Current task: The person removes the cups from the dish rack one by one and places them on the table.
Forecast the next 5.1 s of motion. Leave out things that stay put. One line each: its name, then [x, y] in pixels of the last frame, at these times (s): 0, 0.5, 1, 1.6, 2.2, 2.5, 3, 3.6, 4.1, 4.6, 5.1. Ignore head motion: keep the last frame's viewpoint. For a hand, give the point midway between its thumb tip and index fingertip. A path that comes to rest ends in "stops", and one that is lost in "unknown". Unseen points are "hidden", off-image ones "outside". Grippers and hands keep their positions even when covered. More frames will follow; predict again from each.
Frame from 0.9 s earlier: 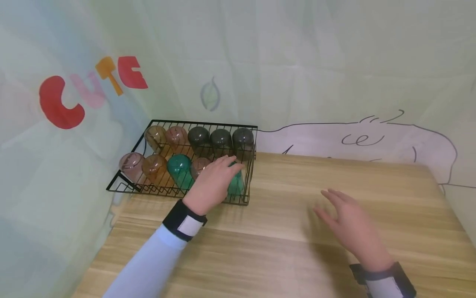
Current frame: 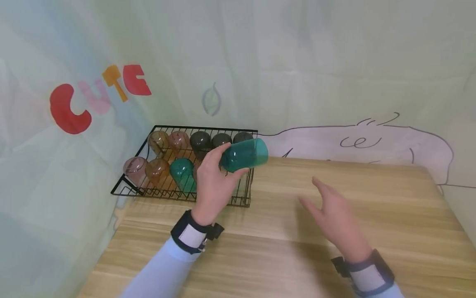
teal plastic cup: [245, 155] [272, 163] [280, 170] [284, 173] [286, 170] [308, 162] [363, 159] [396, 166] [418, 171] stops
left hand: [231, 157] [252, 167] [260, 172] [270, 182] [270, 180] [256, 172] [237, 170] [235, 172] [236, 174] [237, 174] [228, 169]
right hand: [296, 185] [286, 176] [285, 173] [278, 171] [281, 169] [301, 162] [360, 157] unknown

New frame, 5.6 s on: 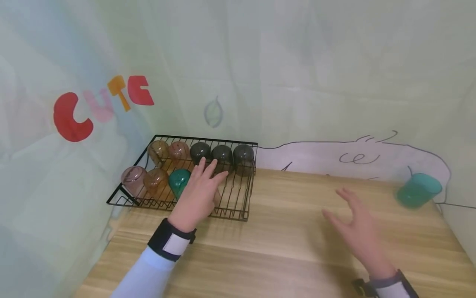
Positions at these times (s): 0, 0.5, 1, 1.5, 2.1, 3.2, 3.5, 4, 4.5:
pink plastic cup: [208, 187] [210, 189] [212, 190] [217, 190] [229, 174] [282, 179] [282, 182] [286, 183] [288, 187]
left hand: [211, 183] [207, 186] [207, 183] [207, 184] [213, 173] [258, 179] [262, 182] [266, 186] [268, 193]
right hand: [323, 197] [301, 205] [300, 205] [301, 205] [303, 201] [293, 191] [287, 188] [286, 185] [280, 186]

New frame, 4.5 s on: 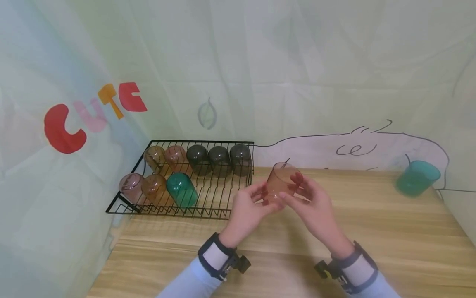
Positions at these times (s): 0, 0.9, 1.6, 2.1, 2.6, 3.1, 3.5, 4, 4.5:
pink plastic cup: [282, 184] [283, 184] [321, 169] [364, 166] [382, 172] [388, 175] stops
left hand: [266, 191] [268, 191] [227, 173] [218, 176] [219, 179] unknown
right hand: [277, 183] [276, 183] [316, 168] [358, 164] [373, 169] [381, 173] stops

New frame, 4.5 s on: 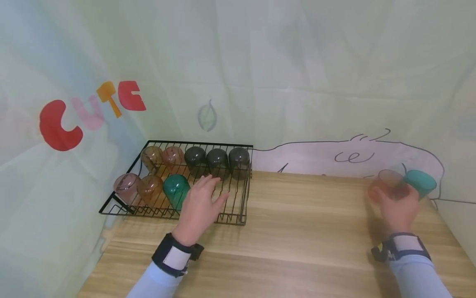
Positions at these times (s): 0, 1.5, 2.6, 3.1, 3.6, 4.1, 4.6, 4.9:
teal plastic cup: [177, 191] [177, 191] [185, 189] [188, 187] [201, 172] [237, 169] [263, 175] [270, 178]
left hand: [216, 185] [188, 179] [183, 188] [183, 183] [194, 168] [219, 166] [244, 172] [249, 174]
right hand: [380, 184] [287, 200] [282, 203] [283, 203] [288, 198] [287, 192] [274, 191] [272, 190]

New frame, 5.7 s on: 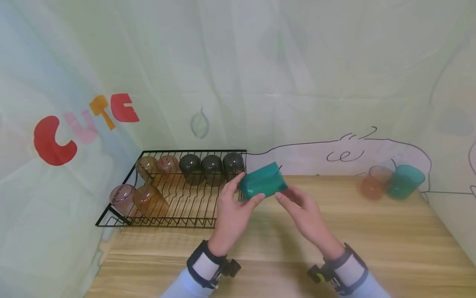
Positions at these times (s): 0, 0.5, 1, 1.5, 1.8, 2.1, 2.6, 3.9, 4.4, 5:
teal plastic cup: [263, 182] [269, 186] [271, 188] [270, 190] [271, 189] [283, 182] [323, 168] [347, 181] stops
left hand: [245, 182] [253, 190] [261, 196] [260, 197] [262, 197] [251, 190] [228, 182] [218, 186] [219, 188] [212, 190]
right hand: [269, 188] [270, 184] [265, 185] [264, 186] [265, 186] [277, 179] [317, 167] [342, 177] stops

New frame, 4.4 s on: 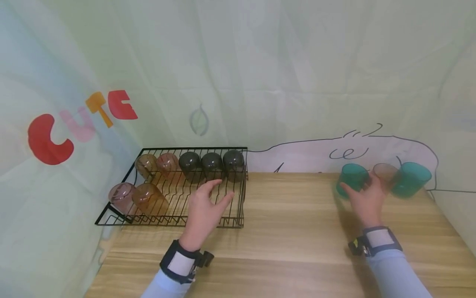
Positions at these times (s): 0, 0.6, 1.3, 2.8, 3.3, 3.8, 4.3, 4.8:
amber plastic cup: [150, 199] [150, 199] [150, 199] [150, 198] [158, 198] [175, 180] [218, 181] [246, 180]
left hand: [219, 186] [212, 188] [175, 180] [152, 191] [155, 189] [174, 174] [210, 174] [234, 176]
right hand: [346, 176] [346, 177] [347, 177] [275, 206] [276, 206] [280, 199] [277, 196] [272, 196]

